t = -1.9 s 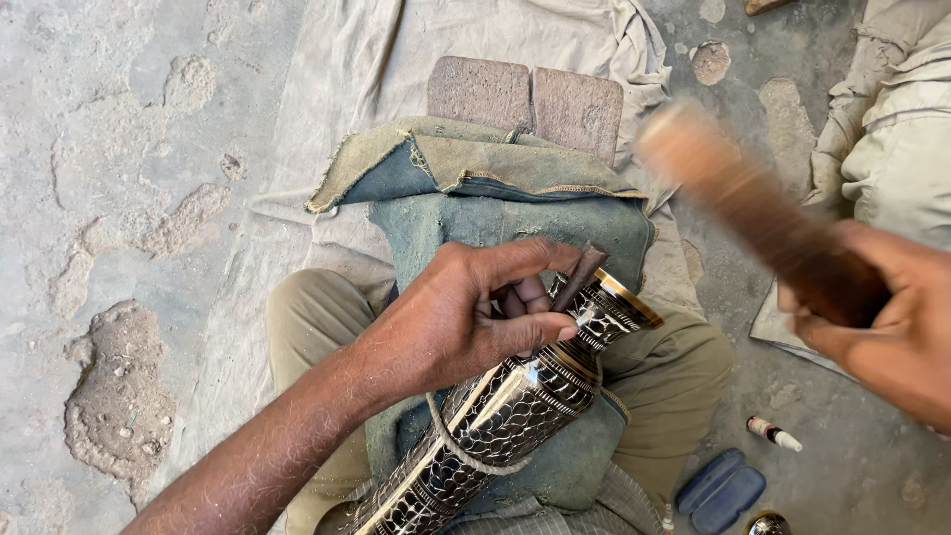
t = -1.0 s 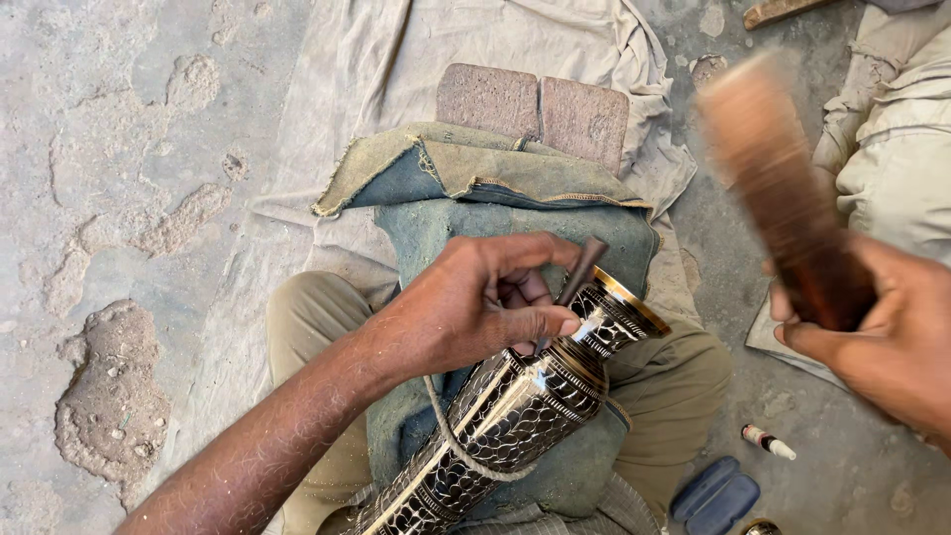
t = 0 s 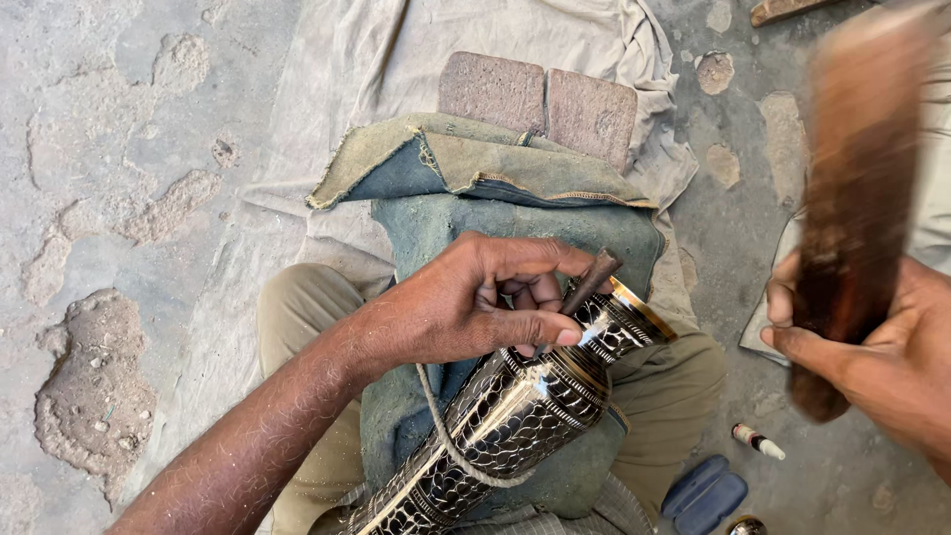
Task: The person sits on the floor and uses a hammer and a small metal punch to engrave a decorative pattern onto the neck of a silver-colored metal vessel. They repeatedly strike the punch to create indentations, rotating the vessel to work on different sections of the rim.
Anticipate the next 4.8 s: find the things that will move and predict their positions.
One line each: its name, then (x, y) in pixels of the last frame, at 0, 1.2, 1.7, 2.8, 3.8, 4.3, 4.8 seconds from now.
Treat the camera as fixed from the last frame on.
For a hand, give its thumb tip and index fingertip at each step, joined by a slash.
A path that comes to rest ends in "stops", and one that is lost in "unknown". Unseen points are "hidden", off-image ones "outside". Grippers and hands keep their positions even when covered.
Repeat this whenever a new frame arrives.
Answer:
wooden mallet stick: (854, 208) (842, 194) (855, 186) (615, 500) hidden hidden (674, 329)
small metal punch: (585, 287) (582, 277) (583, 284) (263, 377) (317, 409) (520, 312) (557, 313)
engraved black and silver metal vase: (502, 425) (502, 425) (502, 425) (462, 423) (492, 433) stops
left hand: (572, 335)/(598, 266) (568, 323)/(606, 253) (566, 329)/(604, 270) (273, 368)/(268, 339) (343, 423)/(329, 377) (534, 363)/(520, 323) (562, 360)/(558, 316)
right hand: (790, 347)/(789, 302) (803, 319)/(807, 282) (799, 320)/(802, 272) (565, 273)/(580, 241) (560, 273)/(567, 249) (506, 262)/(499, 242) (631, 354)/(675, 315)

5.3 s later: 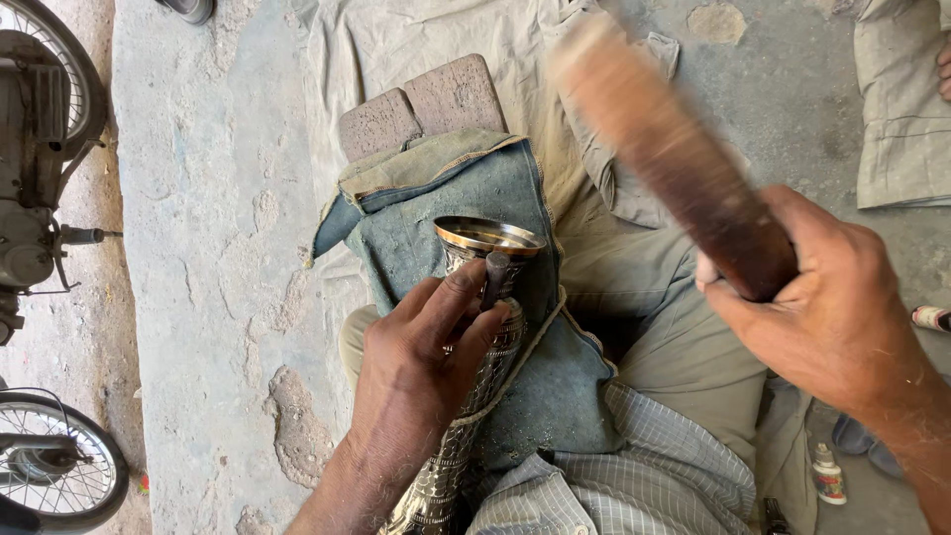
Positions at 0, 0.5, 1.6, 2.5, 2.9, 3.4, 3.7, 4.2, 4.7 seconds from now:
wooden mallet stick: (681, 160) (668, 217) (836, 196) (652, 152) (718, 156) (647, 265) (753, 92) (566, 140) (708, 121)
small metal punch: (493, 282) (501, 287) (479, 278) (500, 282) (512, 287) (520, 309) (484, 269) (489, 272) (501, 280)
left hand: (502, 319)/(486, 267) (505, 324)/(493, 268) (492, 316)/(478, 267) (503, 324)/(492, 265) (509, 327)/(510, 268) (512, 336)/(525, 282) (498, 313)/(484, 254) (498, 315)/(486, 253) (502, 320)/(497, 257)
right hand: (722, 287)/(731, 236) (725, 295)/(727, 259) (728, 306)/(742, 281) (706, 261)/(701, 222) (742, 282)/(733, 229) (739, 300)/(724, 238) (706, 254)/(708, 213) (674, 239)/(653, 203) (718, 265)/(691, 218)

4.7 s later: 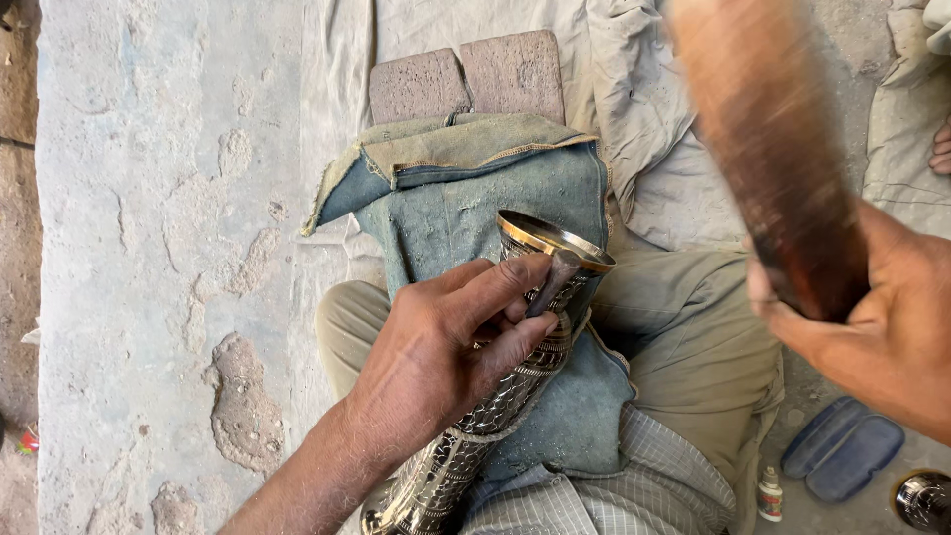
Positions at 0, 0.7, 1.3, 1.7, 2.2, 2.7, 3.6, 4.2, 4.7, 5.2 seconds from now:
wooden mallet stick: (773, 156) (736, 291) (694, 147) (798, 120) (738, 248) (821, 95) (794, 115) (779, 111) (750, 167) (840, 85)
small metal punch: (550, 287) (558, 314) (532, 265) (543, 272) (552, 286) (525, 247) (547, 260) (535, 236) (539, 245) (546, 248)
left hand: (544, 330)/(549, 261) (553, 344)/(569, 281) (539, 315)/(539, 240) (545, 321)/(549, 243) (549, 325)/(568, 254) (531, 298)/(531, 228) (546, 313)/(558, 236) (535, 291)/(537, 244) (537, 300)/(557, 221) (542, 302)/(562, 236)
right hand: (751, 300)/(737, 250) (820, 315)/(841, 281) (763, 265)/(745, 219) (775, 266)/(774, 210) (813, 292)/(818, 252) (809, 248)/(817, 218) (791, 257)/(779, 204) (825, 243)/(831, 199) (817, 252)/(800, 199) (841, 256)/(829, 215)

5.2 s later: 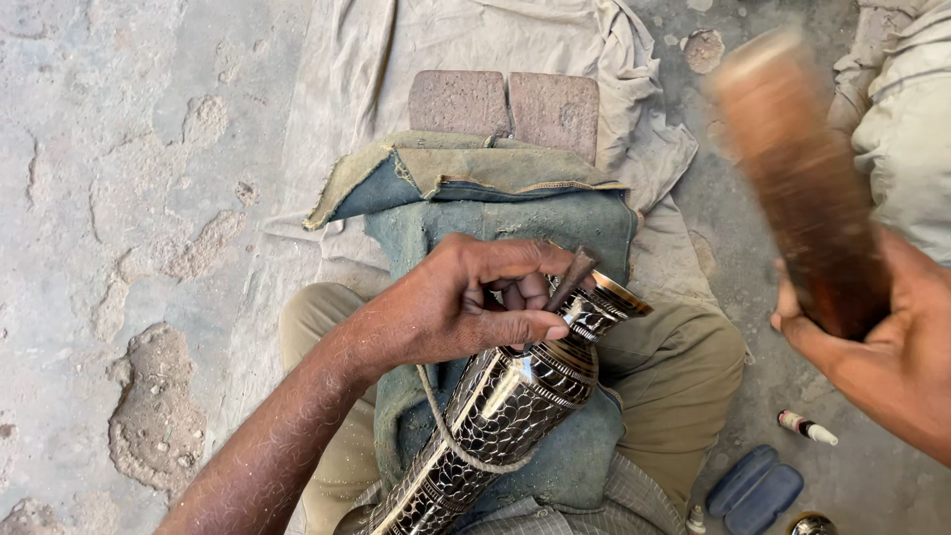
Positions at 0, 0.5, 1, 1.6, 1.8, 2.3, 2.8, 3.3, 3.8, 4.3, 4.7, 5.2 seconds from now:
wooden mallet stick: (805, 186) (882, 275) (774, 147) (741, 245) (742, 253) (667, 367) (624, 359) (582, 351) (687, 393) (797, 369) (684, 372) (666, 354)
small metal punch: (568, 284) (547, 266) (559, 269) (565, 277) (566, 278) (340, 310) (286, 438) (421, 403) (603, 365) (597, 358) (606, 366) (616, 364)
engraved black and silver metal vase: (490, 416) (490, 416) (490, 416) (490, 416) (490, 416) (490, 416) (473, 419) (500, 439) stops
left hand: (561, 335)/(580, 274) (551, 313)/(571, 243) (553, 315)/(577, 248) (559, 321)/(593, 259) (560, 325)/(592, 270) (365, 332)/(359, 298) (306, 443)/(296, 415) (452, 440)/(450, 401) (597, 388)/(615, 347) (564, 382)/(607, 339) (582, 386)/(612, 351) (587, 379)/(627, 343)
right hand: (789, 326)/(785, 290) (775, 304)/(806, 283) (794, 285)/(779, 229) (801, 311)/(781, 265) (804, 316)/(791, 269) (663, 411)/(662, 348) (599, 225)/(581, 233) (590, 381)/(588, 325) (615, 421)/(642, 401) (655, 437)/(685, 428) (661, 431)/(688, 420) (667, 425)/(690, 405)

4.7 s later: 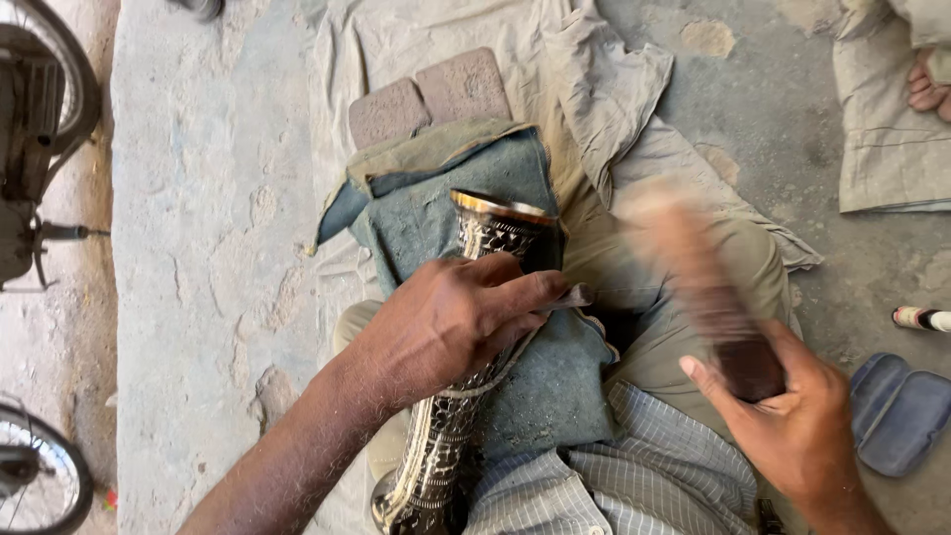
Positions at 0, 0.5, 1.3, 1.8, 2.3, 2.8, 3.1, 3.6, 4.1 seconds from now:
wooden mallet stick: (706, 294) (682, 281) (728, 232) (834, 202) (669, 260) (645, 257) (741, 190) (768, 155) (842, 113)
small metal punch: (562, 300) (567, 295) (566, 290) (562, 280) (541, 283) (538, 284) (548, 276) (545, 271) (539, 274)
left hand: (542, 324)/(565, 285) (542, 316)/(574, 272) (543, 311)/(568, 269) (534, 306)/(562, 259) (536, 305)/(552, 256) (531, 307)/(550, 258) (532, 307)/(551, 255) (526, 300)/(545, 251) (524, 304)/(540, 252)
right hand: (697, 363)/(724, 344) (703, 355)/(725, 327) (698, 324)/(722, 317) (708, 333)/(739, 320) (715, 321)/(742, 297) (710, 311)/(733, 293) (702, 306)/(730, 303) (697, 302)/(727, 290) (695, 295)/(722, 286)

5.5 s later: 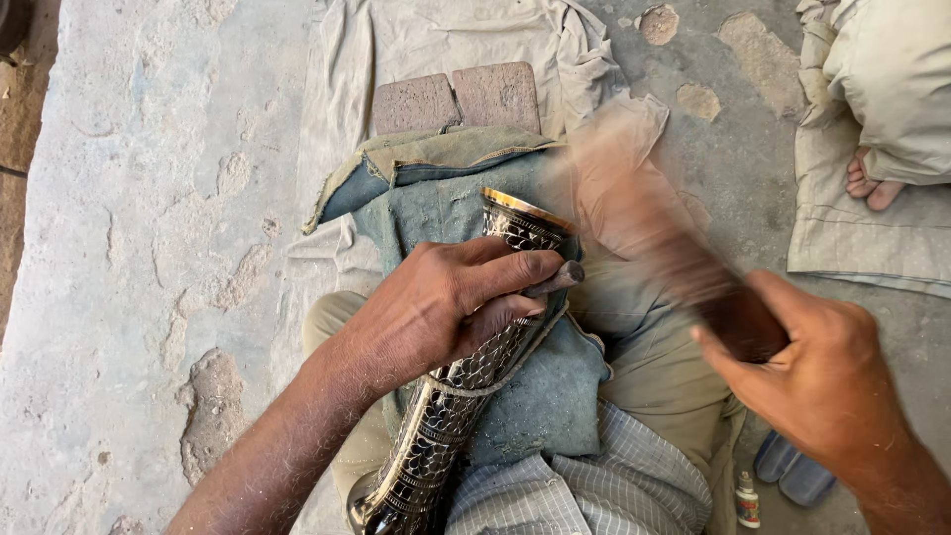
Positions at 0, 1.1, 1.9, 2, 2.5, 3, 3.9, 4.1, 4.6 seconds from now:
wooden mallet stick: (676, 245) (798, 272) (827, 379) (832, 325) (664, 296) (626, 221) (647, 222) (664, 211) (630, 222)
small metal punch: (554, 281) (559, 284) (548, 277) (549, 281) (526, 286) (502, 289) (462, 294) (447, 294) (480, 279)
left hand: (540, 309)/(562, 260) (549, 311)/(561, 273) (542, 310)/(543, 275) (542, 313)/(546, 277) (522, 312)/(522, 288) outside/(600, 511) (491, 322)/(473, 285) (485, 316)/(465, 279) (497, 306)/(482, 259)
right hand: (694, 337)/(721, 319) (679, 379)/(700, 375) (716, 376)/(733, 370) (704, 381)/(726, 369) (664, 380)/(688, 354) (598, 221)/(605, 213) (615, 276)/(640, 228) (639, 318)/(654, 289) (706, 283)/(720, 224)

